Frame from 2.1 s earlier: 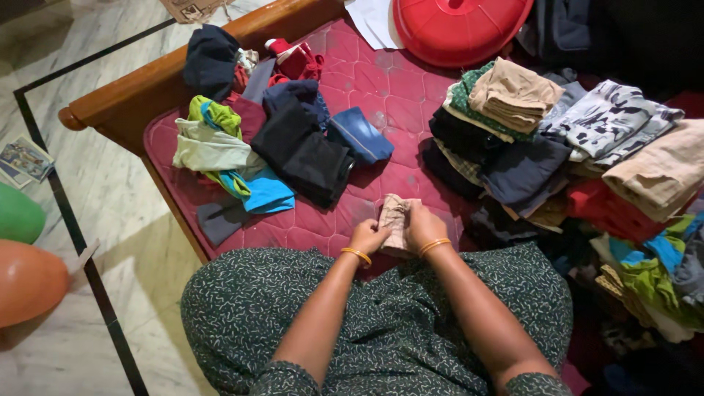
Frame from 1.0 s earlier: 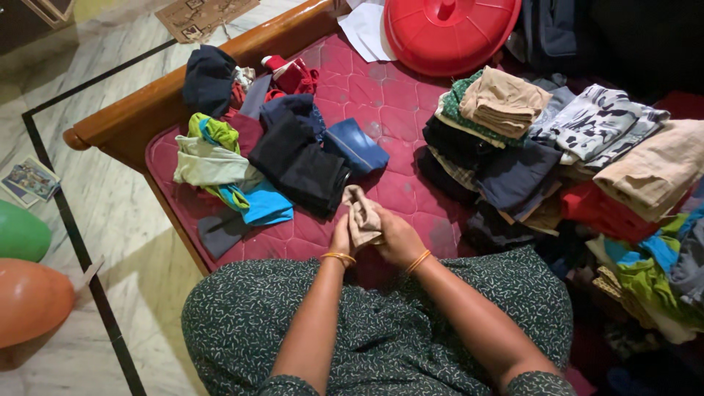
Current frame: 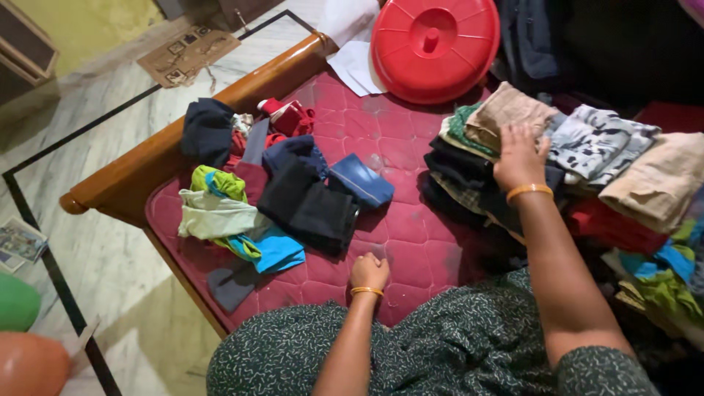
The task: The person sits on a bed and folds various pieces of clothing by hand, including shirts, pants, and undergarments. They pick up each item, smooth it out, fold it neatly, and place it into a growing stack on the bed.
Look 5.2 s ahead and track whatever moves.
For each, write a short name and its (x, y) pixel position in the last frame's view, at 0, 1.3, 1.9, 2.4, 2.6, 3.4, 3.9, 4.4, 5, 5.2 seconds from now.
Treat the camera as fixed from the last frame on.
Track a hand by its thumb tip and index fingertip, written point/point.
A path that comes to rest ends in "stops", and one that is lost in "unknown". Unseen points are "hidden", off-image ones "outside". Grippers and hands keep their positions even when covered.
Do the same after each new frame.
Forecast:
beige checked garment: (512, 116) (480, 142) (484, 133) (498, 140) stops
small blue jeans: (361, 180) (361, 180) (361, 180) (361, 180) (361, 180) (361, 180) (361, 180) (361, 180) (384, 198) (390, 230)
small black pants: (308, 207) (308, 207) (308, 207) (308, 207) (308, 207) (397, 263) (391, 276) (259, 180) (264, 188) (264, 188)
left hand: (383, 258)/(376, 263) (385, 256)/(373, 262) (385, 260)/(375, 264) (387, 260)/(374, 261) (391, 260)/(377, 261) (387, 260)/(384, 260) (369, 257)/(376, 252) (236, 198)/(216, 189) (374, 230)/(343, 215) (374, 231)/(339, 212)
right hand: (499, 157)/(504, 122) (473, 183)/(477, 140) (480, 169)/(492, 124) (446, 172)/(456, 149) (387, 219)/(373, 205) (434, 265)/(436, 248) (422, 300)/(416, 279) (405, 268)/(407, 263) (391, 260)/(399, 234) (405, 256)/(406, 239)

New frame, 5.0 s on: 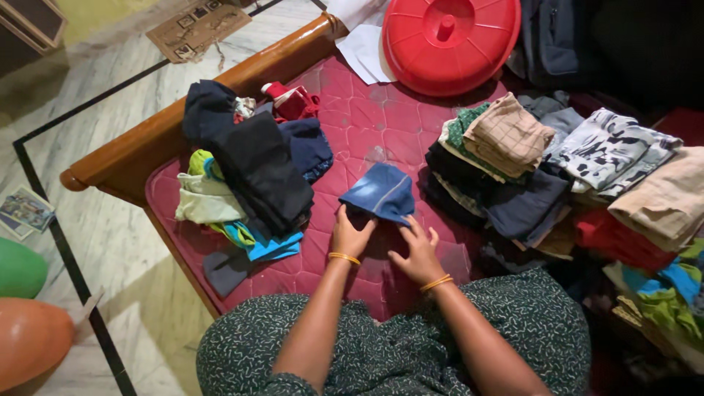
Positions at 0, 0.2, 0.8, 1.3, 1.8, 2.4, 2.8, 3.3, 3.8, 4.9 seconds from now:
small blue jeans: (381, 194) (383, 226) (378, 227) (364, 227) (367, 234) (364, 261) (371, 261) (370, 262) (373, 259) (394, 254)
left hand: (374, 222)/(343, 205) (374, 223)/(339, 201) (295, 227)/(291, 211) (299, 222)/(284, 223) (282, 227)/(263, 227) (283, 233)/(272, 226) (348, 244)/(347, 239) (308, 244)/(298, 232) (318, 246)/(316, 242) (357, 243)/(342, 239)
right hand: (388, 254)/(398, 228) (403, 251)/(405, 233) (458, 241)/(456, 227) (428, 240)/(447, 214) (448, 236)/(458, 232) (434, 248)/(445, 225) (409, 267)/(411, 257) (411, 266)/(418, 255) (402, 257)/(404, 258) (434, 255)/(441, 245)

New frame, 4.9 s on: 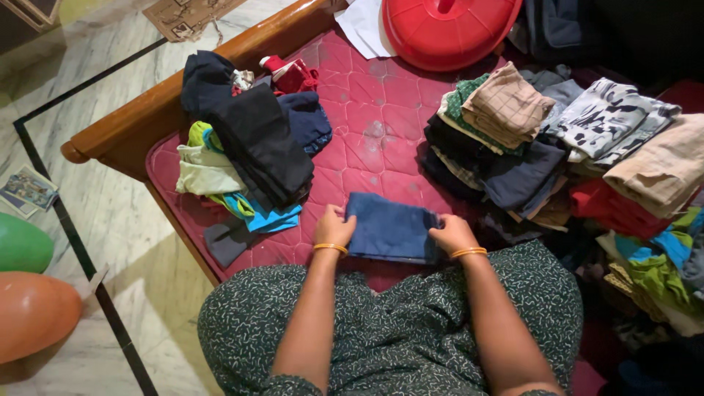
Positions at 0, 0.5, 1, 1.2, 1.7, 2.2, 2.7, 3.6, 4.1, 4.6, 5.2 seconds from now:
small blue jeans: (393, 229) (388, 228) (382, 199) (378, 224) (389, 226) (393, 227) (386, 226) (394, 233) (390, 230) (430, 192) (431, 202)
left hand: (356, 218)/(341, 214) (360, 220)/(358, 210) (335, 214)/(343, 210) (325, 227)/(331, 225) (364, 229)/(339, 207) (380, 239)/(379, 208) (371, 230)/(355, 213) (402, 250)/(404, 221) (395, 233)/(390, 222) (375, 216)/(372, 220) (294, 196)/(269, 193)
right hand: (432, 229)/(438, 220) (417, 236)/(423, 201) (433, 232)/(423, 216) (427, 234)/(422, 229) (423, 225)/(430, 210) (425, 230)/(441, 219) (389, 247)/(393, 216) (413, 227)/(419, 227) (403, 225)/(411, 217) (432, 214)/(449, 194) (423, 223)/(436, 194)

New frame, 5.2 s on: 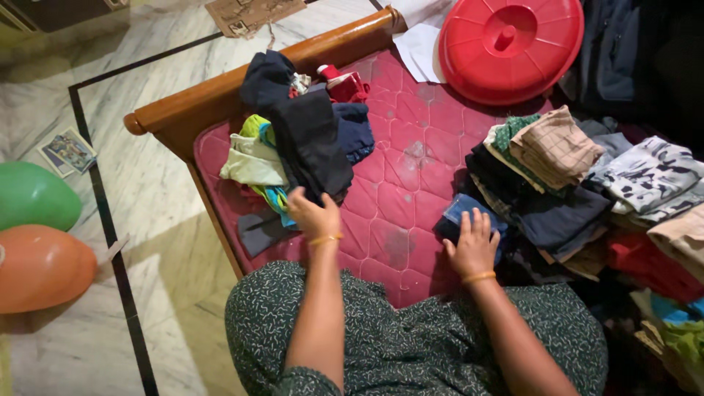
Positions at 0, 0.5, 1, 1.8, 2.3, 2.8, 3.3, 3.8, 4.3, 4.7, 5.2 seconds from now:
small black pants: (311, 145) (323, 167) (386, 222) (403, 211) (395, 209) (374, 244) (361, 232) (404, 242) (397, 248) (392, 223) (388, 226)
left hand: (327, 194)/(304, 188) (339, 198)/(330, 190) (366, 237)/(374, 229) (368, 234)/(377, 212) (336, 201)/(337, 193) (305, 208)/(284, 197) (300, 188)/(286, 183) (400, 226)/(398, 221) (362, 222)/(364, 208) (324, 225)/(328, 220) (364, 226)/(351, 213)
right hand: (448, 241)/(465, 214) (404, 255)/(406, 235) (394, 268)/(405, 227) (377, 255)/(393, 229) (453, 222)/(460, 226) (461, 269)/(477, 262) (445, 266)/(454, 266) (425, 250)/(423, 245) (428, 259)/(431, 246) (445, 263)/(435, 251) (400, 276)/(400, 238)

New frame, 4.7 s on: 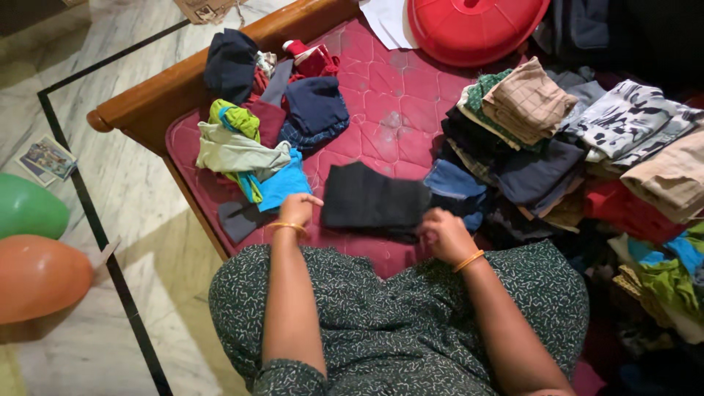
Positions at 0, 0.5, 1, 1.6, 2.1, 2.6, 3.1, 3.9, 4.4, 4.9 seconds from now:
small black pants: (374, 201) (371, 205) (384, 207) (388, 204) (392, 212) (456, 158) (459, 172) (465, 175) stops
pale green garment: (240, 152) (240, 152) (240, 152) (240, 152) (240, 152) (240, 152) (240, 152) (233, 155) (395, 185) (407, 272)
left hand: (311, 211)/(315, 205) (349, 208)/(336, 196) (405, 234)/(398, 201) (394, 219)/(396, 211) (383, 208)/(386, 205) (367, 196)/(372, 198) (359, 189)/(361, 189) (241, 174)/(237, 180) (367, 213)/(378, 210) (416, 237)/(417, 231)
right hand: (430, 236)/(419, 225) (387, 253)/(384, 216) (390, 271)/(387, 254) (406, 218)/(419, 227) (410, 218)/(405, 208) (463, 190)/(468, 159) (433, 206)/(444, 170) (395, 244)/(395, 243) (431, 200)/(412, 195) (411, 216)/(408, 216)

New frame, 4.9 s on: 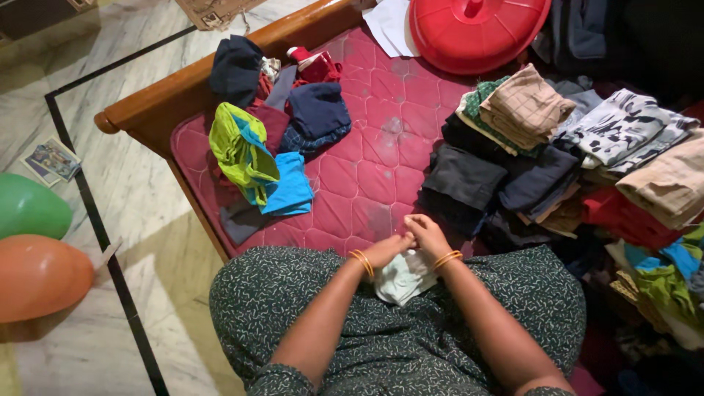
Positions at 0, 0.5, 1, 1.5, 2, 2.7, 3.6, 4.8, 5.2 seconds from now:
pale green garment: (404, 275) (392, 239) (390, 231) (399, 225) (391, 233) (417, 240) (402, 204) (386, 193) (377, 219)
left hand: (414, 241)/(415, 236) (367, 203)/(387, 206) (396, 226)/(393, 209) (368, 206)/(363, 209) (388, 214)/(396, 217) (309, 212)/(328, 207) (395, 217)/(379, 187) (360, 195)/(359, 186) (313, 209)/(299, 210)
right hand: (409, 220)/(406, 221) (407, 246)/(402, 212) (399, 232)/(399, 227) (410, 227)/(411, 211) (386, 236)/(396, 215) (523, 217)/(507, 216) (429, 202)/(415, 189) (413, 223)/(411, 206) (398, 263)/(398, 251)

